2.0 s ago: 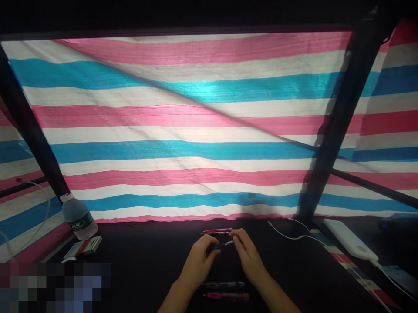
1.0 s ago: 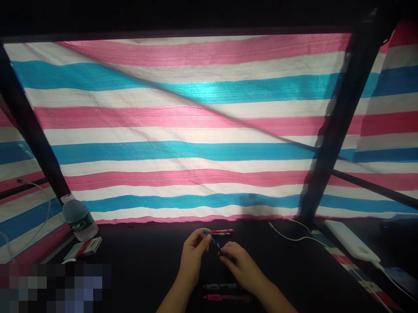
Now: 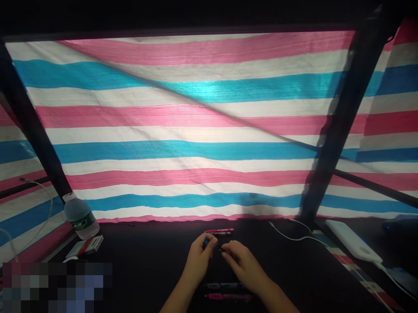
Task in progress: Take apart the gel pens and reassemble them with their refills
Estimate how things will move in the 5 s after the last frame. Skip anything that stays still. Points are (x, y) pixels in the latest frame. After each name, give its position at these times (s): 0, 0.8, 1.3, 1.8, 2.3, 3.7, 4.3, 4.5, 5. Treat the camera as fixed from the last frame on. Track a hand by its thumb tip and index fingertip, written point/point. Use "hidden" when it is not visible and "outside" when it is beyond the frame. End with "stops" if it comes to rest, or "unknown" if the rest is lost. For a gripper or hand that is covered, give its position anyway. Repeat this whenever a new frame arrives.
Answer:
blue gel pen: (213, 244) (196, 235) (211, 240) stops
left hand: (217, 239)/(216, 246) (205, 229)/(203, 230) (211, 233)/(212, 233) (213, 234)/(212, 234) (213, 235)/(212, 235) (212, 234)/(211, 234) (217, 237)/(217, 240) (211, 233)/(212, 235) (216, 239)/(215, 230)
right hand: (224, 253)/(221, 254) (227, 245)/(223, 242) (225, 249)/(221, 247) (224, 251)/(220, 249) (224, 250)/(220, 249) (225, 248)/(220, 246) (223, 252)/(220, 245) (224, 255)/(221, 239) (229, 241)/(226, 243)

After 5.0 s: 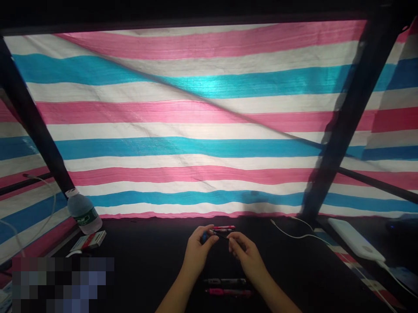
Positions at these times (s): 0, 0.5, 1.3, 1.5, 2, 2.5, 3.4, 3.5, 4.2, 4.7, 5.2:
blue gel pen: (213, 237) (215, 237) (219, 242) (219, 244) (219, 237) (221, 237) (222, 244) (222, 244) (223, 247) (224, 245) (226, 243)
left hand: (217, 236)/(215, 227) (215, 237)/(216, 228) (211, 241)/(218, 234) (219, 244)/(223, 240) (218, 243)/(220, 231) (217, 241)/(219, 238) (219, 246)/(222, 242) stops
right hand: (230, 238)/(226, 240) (230, 239)/(226, 242) (227, 243)/(225, 243) (227, 251)/(223, 232) (235, 236)/(228, 228) (233, 238)/(226, 226) (228, 245)/(225, 245) (227, 243)/(225, 248) (227, 244)/(231, 260) (230, 241)/(228, 248) (228, 245)/(228, 242)

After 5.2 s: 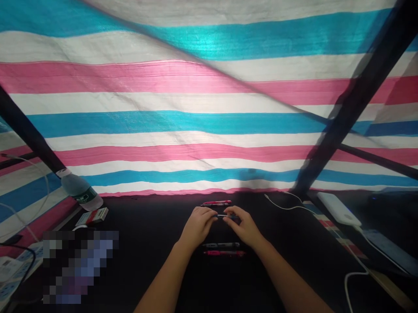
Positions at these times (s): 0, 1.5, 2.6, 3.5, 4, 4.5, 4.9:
blue gel pen: (222, 216) (222, 239) (223, 243) stops
black gel pen: (215, 205) (215, 205) (222, 217) (219, 214) stops
left hand: (216, 219)/(220, 215) (225, 260)/(222, 242) (216, 220)/(218, 218) (211, 213)/(210, 225) (215, 216)/(213, 210) (214, 215)/(215, 217) (215, 217)/(216, 217)
right hand: (224, 217)/(224, 215) (225, 234)/(227, 239) (227, 214)/(225, 217) (229, 208)/(228, 212) stops

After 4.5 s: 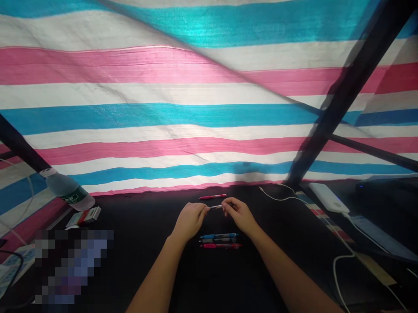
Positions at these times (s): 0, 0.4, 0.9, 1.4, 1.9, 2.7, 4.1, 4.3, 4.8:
black gel pen: (214, 207) (215, 207) (214, 208) (220, 200) (217, 207) (220, 200) (231, 213) (231, 213) (221, 207)
left hand: (210, 209)/(211, 211) (210, 211)/(211, 211) (210, 211)/(212, 211) (201, 198)/(201, 205) (215, 207)/(215, 208) (210, 205)/(210, 205) (207, 200)/(208, 201) (207, 201)/(208, 202) (212, 204)/(211, 204)
right hand: (223, 204)/(222, 206) (222, 204)/(221, 205) (221, 204)/(221, 206) (228, 198)/(226, 201) (223, 203)/(224, 205) (229, 198)/(228, 200) (225, 200)/(224, 207) (225, 201)/(224, 207) (222, 203)/(224, 212)

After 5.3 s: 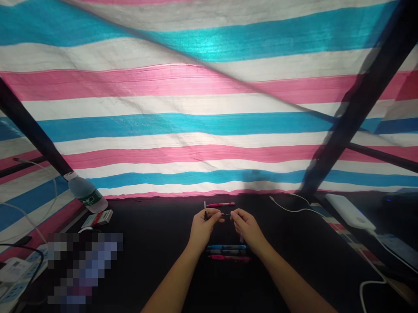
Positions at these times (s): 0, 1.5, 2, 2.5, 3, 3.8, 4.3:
black gel pen: (230, 216) (222, 218) (218, 215) (224, 217) stops
left hand: (222, 212)/(220, 212) (226, 218)/(228, 220) (220, 215)/(223, 207) (224, 223)/(225, 219) (226, 221)/(224, 216) (203, 203)/(201, 203) (216, 212)/(216, 203)
right hand: (231, 212)/(233, 221) (232, 210)/(230, 211) (228, 218)/(225, 216) (238, 213)/(231, 214) (224, 224)/(222, 229) (225, 221)/(221, 222) (225, 224)/(222, 228)

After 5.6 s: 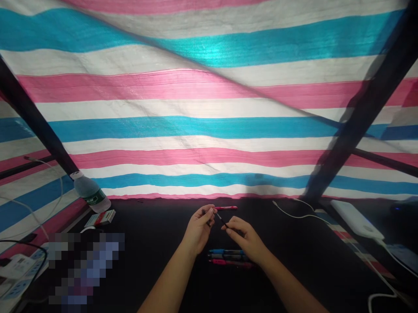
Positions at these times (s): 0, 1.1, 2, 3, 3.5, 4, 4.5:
left hand: (214, 210)/(213, 206) (219, 216)/(219, 207) (211, 222)/(223, 212) (221, 223)/(226, 220) (218, 220)/(224, 216) (221, 225)/(227, 222) (222, 227)/(227, 221)
right hand: (226, 228)/(221, 230) (226, 227)/(220, 228) (229, 228)/(225, 232) (230, 225)/(226, 212) unknown

